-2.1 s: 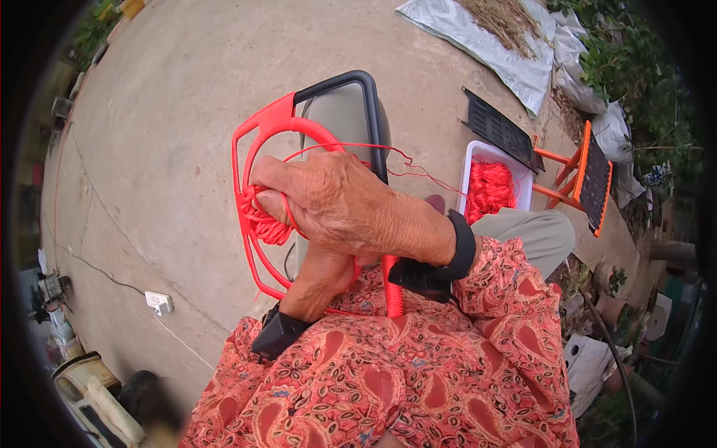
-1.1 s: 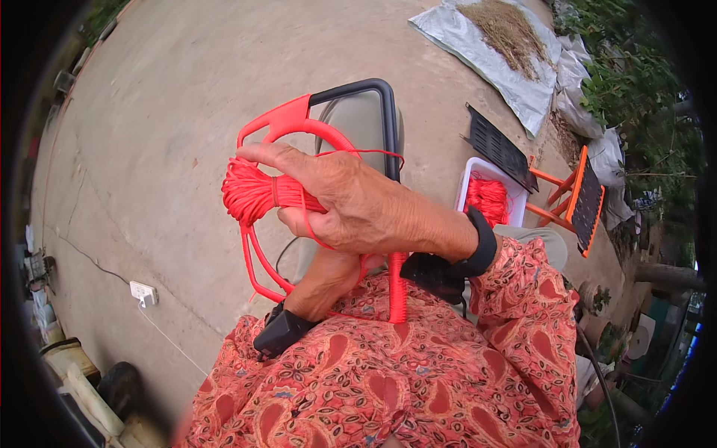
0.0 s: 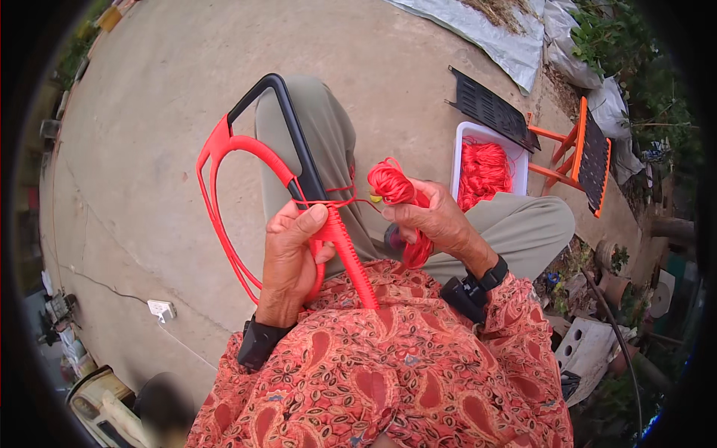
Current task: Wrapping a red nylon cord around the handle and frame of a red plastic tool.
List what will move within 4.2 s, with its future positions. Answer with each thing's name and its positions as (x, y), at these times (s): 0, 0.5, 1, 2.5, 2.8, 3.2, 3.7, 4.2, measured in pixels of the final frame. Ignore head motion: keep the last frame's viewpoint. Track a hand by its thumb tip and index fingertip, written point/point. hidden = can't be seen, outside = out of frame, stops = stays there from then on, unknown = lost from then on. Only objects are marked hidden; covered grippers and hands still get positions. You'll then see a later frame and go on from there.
bundle of red nylon cord: (403, 204) (517, 177) (485, 140) (498, 149) (356, 201) (400, 211) (418, 183) (364, 177)
left hand: (319, 204)/(323, 201) (312, 207)/(318, 201) (303, 209)/(309, 206) (302, 207)/(310, 203) (308, 203)/(315, 204) (298, 200)/(313, 198) (301, 212)/(309, 219) (309, 214)/(330, 215)
right hand: (386, 211)/(381, 200) (527, 151)/(527, 169) (474, 130)/(474, 137) (487, 146)/(487, 147) (347, 207)/(343, 205) (384, 224)/(397, 235) (402, 170)/(395, 186) (350, 197)/(358, 199)

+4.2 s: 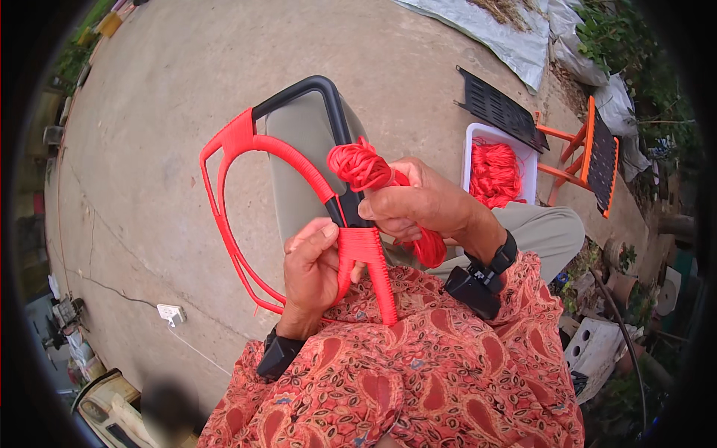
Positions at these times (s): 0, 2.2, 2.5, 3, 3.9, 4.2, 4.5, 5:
red and black plastic frame: (294, 193) (297, 194) (296, 195) (300, 203) (313, 200) (316, 197) (314, 196) (305, 197)
bundle of red nylon cord: (381, 188) (462, 136) (411, 135) (305, 194) (368, 109) (355, 119) (351, 115) hidden
left hand: (324, 223)/(345, 225) (352, 221)/(359, 209) (359, 229)/(367, 217) (364, 240)/(371, 229) (386, 221)/(382, 199) (382, 211)/(381, 193) (387, 224)/(383, 198) (378, 221)/(374, 198)
right hand: (367, 210)/(375, 210) (445, 150)/(452, 138) (412, 148)/(412, 115) (329, 201)/(330, 182) (323, 196)/(310, 184) (332, 190)/(327, 182) (331, 194)/(327, 185) (321, 198)/(304, 192)

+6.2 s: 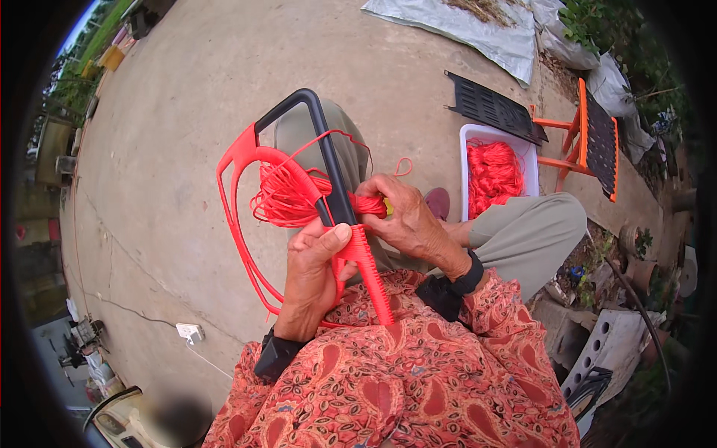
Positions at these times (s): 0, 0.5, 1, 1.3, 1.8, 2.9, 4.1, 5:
bundle of red nylon cord: (314, 198) (359, 170) (603, 145) (442, 179) (361, 204) (489, 155) (481, 155) (439, 242)
left hand: (344, 226)/(353, 213) (345, 225)/(352, 212) (329, 227)/(338, 218) (326, 226)/(337, 219) (328, 229)/(338, 212) (320, 225)/(326, 222) (322, 227)/(331, 214) (336, 228)/(341, 224)
right hand: (368, 215)/(369, 191) (401, 124)/(379, 132) (605, 107)/(602, 108) (428, 175)/(438, 177) (338, 217)/(342, 208) (473, 136)/(482, 144) (466, 145)/(472, 145) (391, 274)/(419, 270)

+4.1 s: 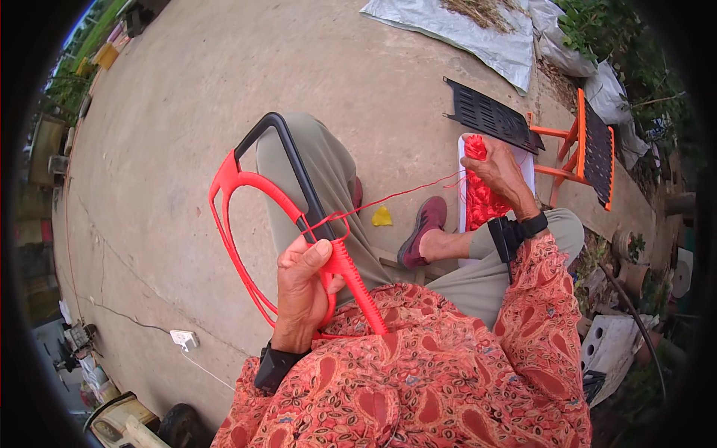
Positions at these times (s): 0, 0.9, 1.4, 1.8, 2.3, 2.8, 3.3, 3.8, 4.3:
bundle of red nylon cord: (478, 166) (440, 260) (454, 252) (448, 190) (383, 219) (380, 220) (415, 240) (412, 251) (426, 227)
left hand: (321, 242)/(330, 228) (335, 243)/(340, 238) (311, 235)/(323, 251) (311, 233)/(331, 244) (316, 234)/(334, 246) (331, 230)/(342, 234) (334, 231)/(344, 227) (341, 232)/(350, 227) (351, 233)/(355, 235)
right hand: (463, 156)/(469, 155) (393, 293)/(420, 288) (414, 279)/(446, 275) (419, 192)/(422, 182) (351, 226)/(367, 243) (351, 231)/(368, 236) (383, 249)/(405, 257) (375, 265)/(402, 267) (439, 182)/(424, 183)

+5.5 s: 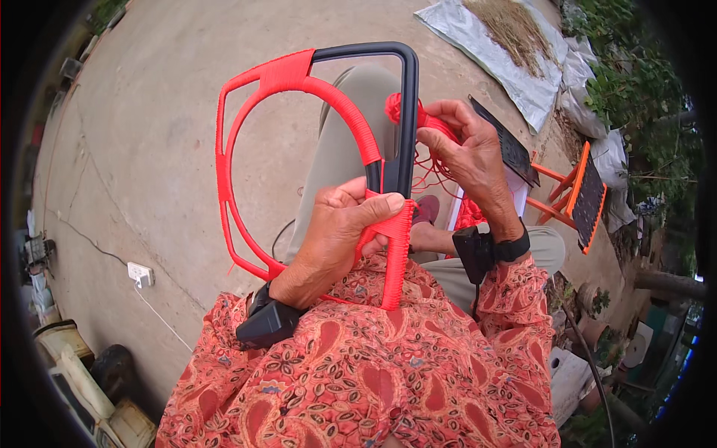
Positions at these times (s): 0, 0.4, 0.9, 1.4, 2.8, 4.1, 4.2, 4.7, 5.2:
red and black plastic frame: (316, 168) (311, 168) (318, 167) (321, 179) (321, 156) (304, 175) (297, 181) (292, 179) (286, 180)
bundle of red nylon cord: (426, 129) (326, 171) (342, 169) (325, 174) (428, 206) (418, 189) (415, 196) (501, 174) (496, 196)
left hand: (397, 194)/(398, 192) (377, 182)/(381, 183) (382, 183)/(386, 181) (391, 178)/(388, 173) (369, 176)/(368, 179) (378, 187)/(382, 184) (374, 190)/(379, 190) (370, 186)/(374, 189) (357, 177)/(362, 181)
right hand: (423, 133)/(425, 113) (357, 161)/(354, 143) (442, 198)/(443, 208) (331, 173)/(341, 161) (409, 188)/(399, 172) (395, 180)/(389, 170) (394, 187)/(390, 187) (489, 171)/(495, 179) (485, 195)/(485, 198)

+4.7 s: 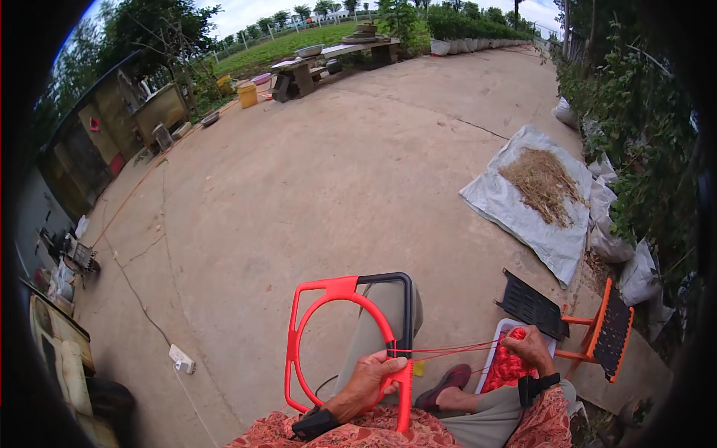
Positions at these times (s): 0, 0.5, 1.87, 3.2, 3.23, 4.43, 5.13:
red and black plastic frame: (348, 347) (344, 347) (357, 336) (360, 340) (360, 340) (363, 337) (366, 342)
bundle of red nylon cord: (515, 342) (513, 359) (471, 372) (456, 362) (456, 361) (439, 409) (441, 355)
left hand: (402, 359)/(406, 361) (394, 353)/(398, 355) (392, 352)/(396, 352) (385, 354)/(395, 362) (386, 353)/(395, 363) (400, 353)/(407, 355) (399, 362)/(408, 362)
right hand: (505, 341)/(510, 346) (503, 360)/(504, 362) (467, 354)/(467, 362) (435, 352)/(433, 356) (434, 350)/(432, 355) (449, 382)/(430, 383) (438, 345)/(436, 341)

